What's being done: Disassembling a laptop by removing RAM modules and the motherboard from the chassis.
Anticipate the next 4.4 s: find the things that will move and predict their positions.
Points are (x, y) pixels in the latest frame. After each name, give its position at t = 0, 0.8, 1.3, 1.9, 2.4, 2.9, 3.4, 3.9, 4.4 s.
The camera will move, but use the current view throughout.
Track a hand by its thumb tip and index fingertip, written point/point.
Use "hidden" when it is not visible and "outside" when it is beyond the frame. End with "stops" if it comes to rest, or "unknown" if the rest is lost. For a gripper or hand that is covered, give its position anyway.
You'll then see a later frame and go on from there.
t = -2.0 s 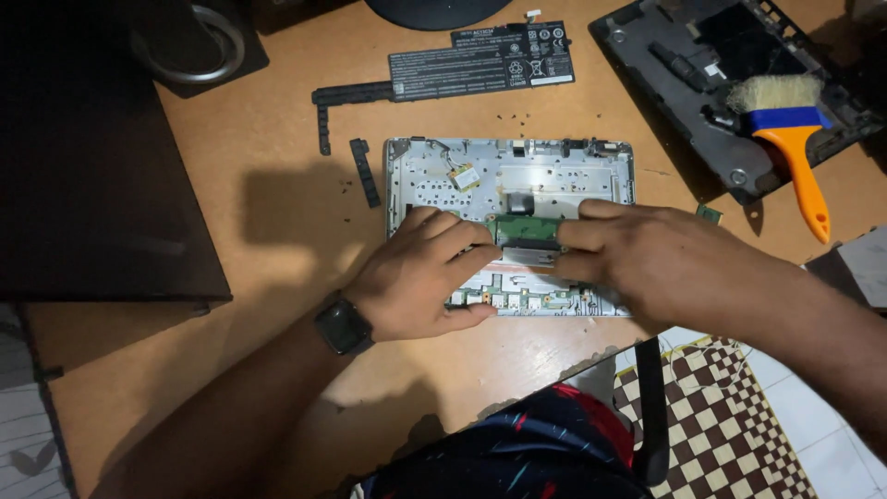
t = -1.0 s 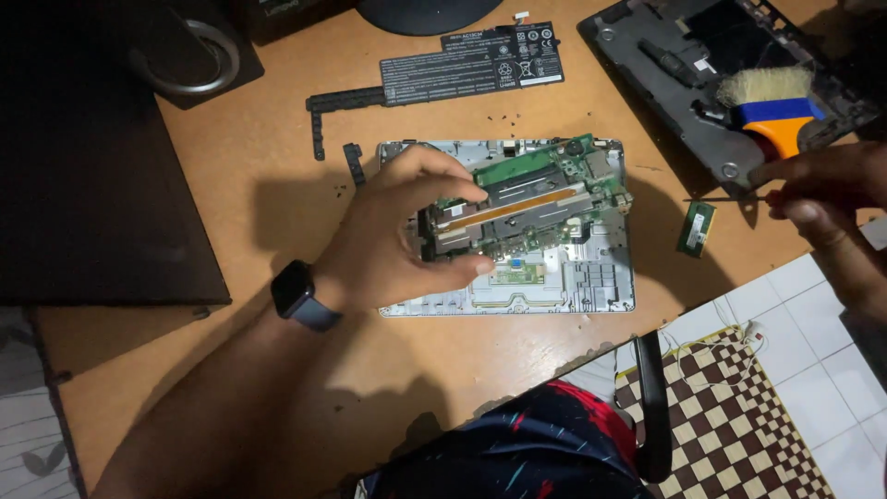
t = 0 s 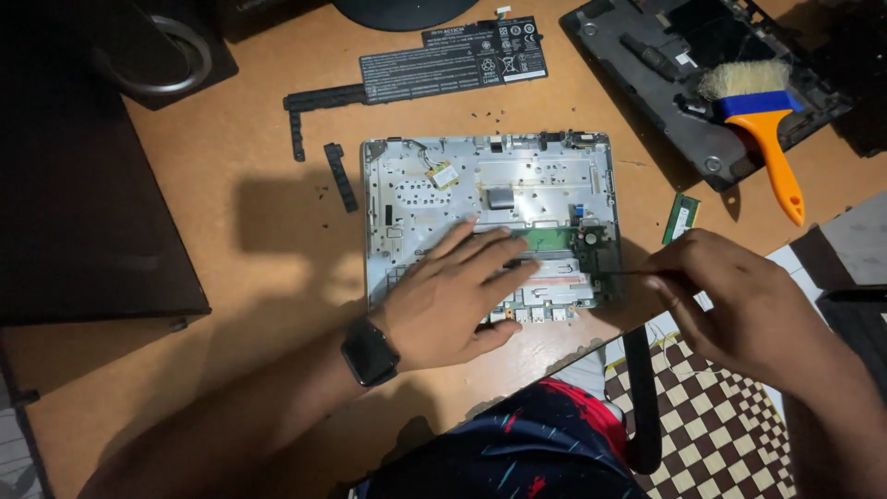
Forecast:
small red-handled screwdriver: (657, 273) (603, 271) (567, 260) hidden hidden (596, 250) (606, 252) (611, 244) (741, 251)
left hand: (519, 327)/(538, 264) (515, 325)/(537, 277) (514, 325)/(528, 278) (511, 325)/(527, 278) (537, 283)/(547, 256) (578, 268)/(568, 259) (578, 261)/(571, 263) (565, 258)/(563, 264) (583, 248)/(588, 255)
right hand: (650, 293)/(644, 270) (608, 282)/(616, 267) (604, 301)/(552, 282) (600, 295)/(589, 270) (611, 292)/(603, 255) (593, 271)/(598, 239) (611, 258)/(613, 226) (617, 251)/(617, 222) (786, 250)/(720, 219)

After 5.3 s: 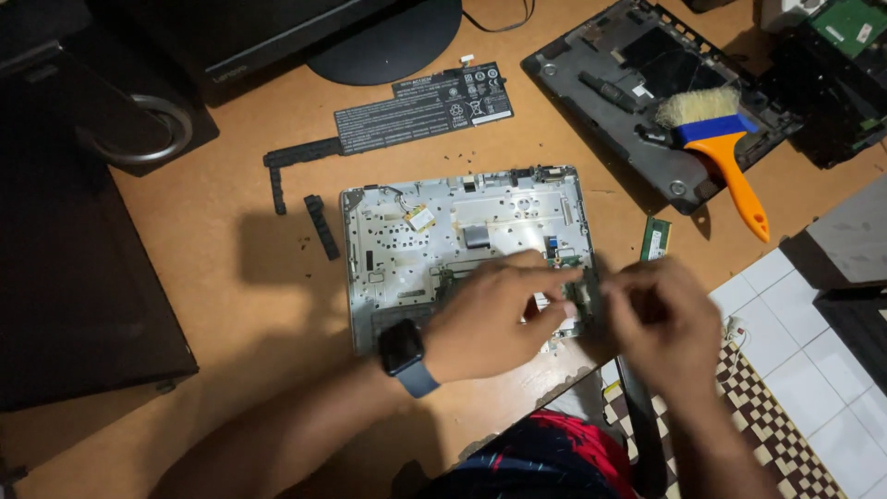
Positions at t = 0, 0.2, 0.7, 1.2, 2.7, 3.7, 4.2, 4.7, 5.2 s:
small red-handled screwdriver: hidden hidden hidden (646, 358) (545, 321) (515, 328) (518, 328) (522, 327) (526, 327)
left hand: (567, 306)/(580, 278) (533, 280)/(570, 254) (466, 310)/(505, 284) (449, 373)/(443, 317) (463, 358)/(472, 344) (466, 368)/(477, 344) (466, 368)/(474, 348) (479, 355)/(492, 331) (527, 332)/(537, 321)
right hand: (606, 285)/(612, 291) (645, 268)/(655, 256) (709, 264)/(706, 239) (661, 385)/(654, 316) (541, 331)/(551, 320) (518, 346)/(545, 342) (506, 361)/(538, 344) (538, 348)/(537, 335) (545, 342)/(538, 331)

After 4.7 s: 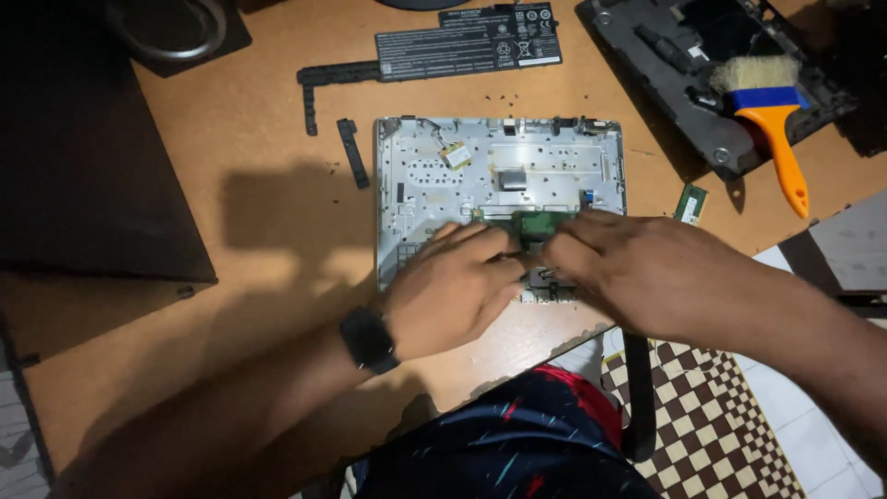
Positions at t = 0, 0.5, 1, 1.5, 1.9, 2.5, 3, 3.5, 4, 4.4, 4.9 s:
left hand: (513, 289)/(528, 268) (564, 271)/(575, 263) (558, 264)/(579, 263) (540, 272)/(548, 269) (548, 273)/(544, 269) (556, 207)/(559, 211) (573, 230)/(595, 214) (528, 250)/(540, 220) (510, 250)/(522, 225) (487, 278)/(491, 247) (498, 285)/(489, 251)
right hand: (574, 288)/(575, 275) (587, 279)/(582, 266) (597, 289)/(573, 263) (590, 290)/(568, 239) (607, 290)/(595, 258) (701, 293)/(675, 285) (625, 223)/(596, 233) (718, 243)/(723, 233) (665, 230)/(670, 217) (664, 248)/(668, 234) (612, 292)/(621, 259)

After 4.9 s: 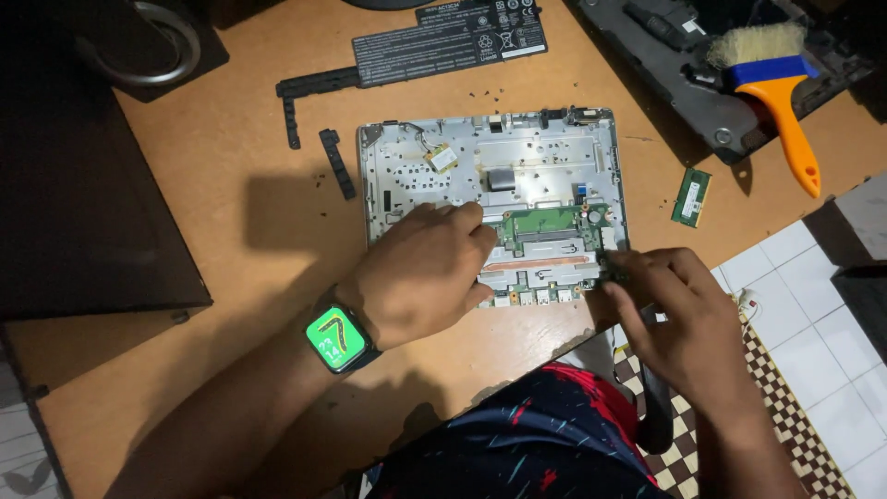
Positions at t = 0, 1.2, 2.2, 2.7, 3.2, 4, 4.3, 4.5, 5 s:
metal heatsink plate with copper pipe: (542, 263) (541, 267) (539, 212) (618, 267) (650, 296) (624, 309) (613, 307) (615, 310) (604, 305)
left hand: (488, 293)/(477, 258) (491, 276)/(479, 253) (433, 197)/(456, 202) (518, 294)/(541, 302) (512, 329)/(553, 322) (611, 358)/(634, 318) (604, 342)/(606, 323) (554, 310)/(556, 276) (514, 266)/(553, 278)
right hand: (607, 293)/(614, 258) (610, 286)/(613, 261) (674, 235)/(659, 234) (711, 254)/(682, 289) (738, 302)/(700, 320) (709, 313)/(680, 327) (702, 311)/(673, 311) (709, 310)/(674, 315) (693, 300)/(669, 326)

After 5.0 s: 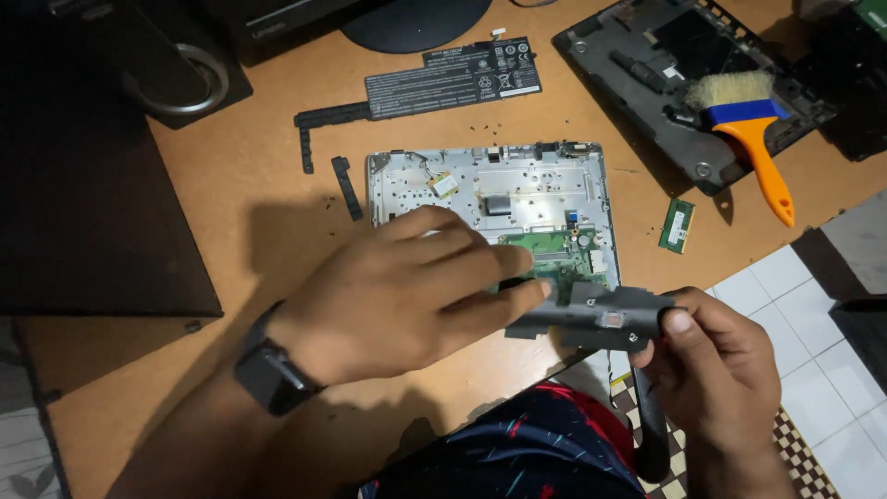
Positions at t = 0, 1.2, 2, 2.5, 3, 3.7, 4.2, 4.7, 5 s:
metal heatsink plate with copper pipe: (588, 316) (575, 252) (722, 237) (703, 233) (692, 235) stops
small red-handled screwdriver: hidden hidden (754, 317) (725, 312) hidden hidden hidden hidden hidden
left hand: (502, 274)/(535, 284) (476, 219)/(496, 223) (452, 292)/(454, 287) (462, 318)/(441, 303) (475, 342)/(467, 312) (475, 340)/(482, 276) (478, 327)/(472, 251) stops
right hand: (671, 314)/(651, 340) (637, 279)/(630, 293) (761, 285)/(752, 295) (730, 276)/(723, 296) (687, 326)/(665, 331) (625, 304)/(631, 296) (584, 321)/(571, 289) (554, 309)/(532, 270) (554, 313)/(534, 277)

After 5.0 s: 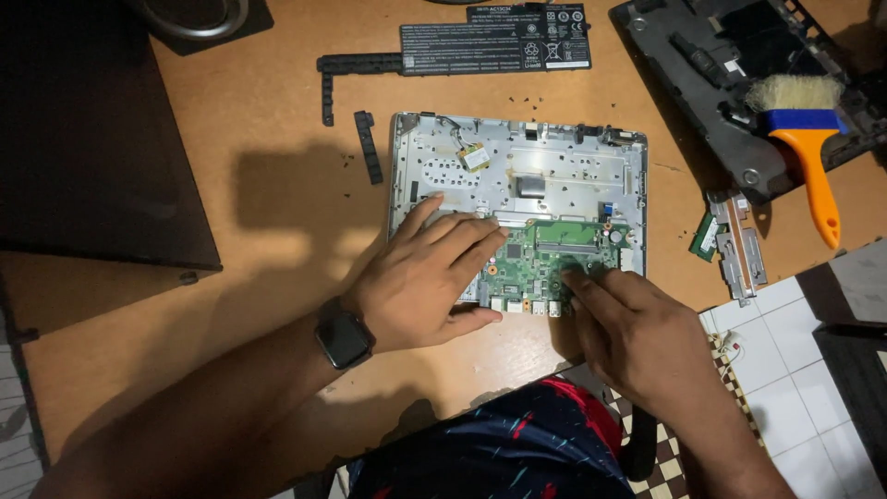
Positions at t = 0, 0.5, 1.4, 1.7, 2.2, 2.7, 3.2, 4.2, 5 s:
left hand: (500, 315)/(502, 233) (497, 317)/(503, 233) (499, 315)/(505, 234) (497, 317)/(503, 234) (498, 316)/(503, 232) (498, 317)/(502, 232) (495, 317)/(504, 235) (546, 293)/(541, 297) (544, 282)/(553, 294)
right hand: (580, 309)/(564, 269) (610, 297)/(603, 278) (571, 297)/(568, 274) (573, 298)/(565, 272) (576, 292)/(567, 278) (574, 303)/(573, 284) (647, 300)/(642, 285) (640, 319)/(629, 299) (639, 318)/(625, 300)

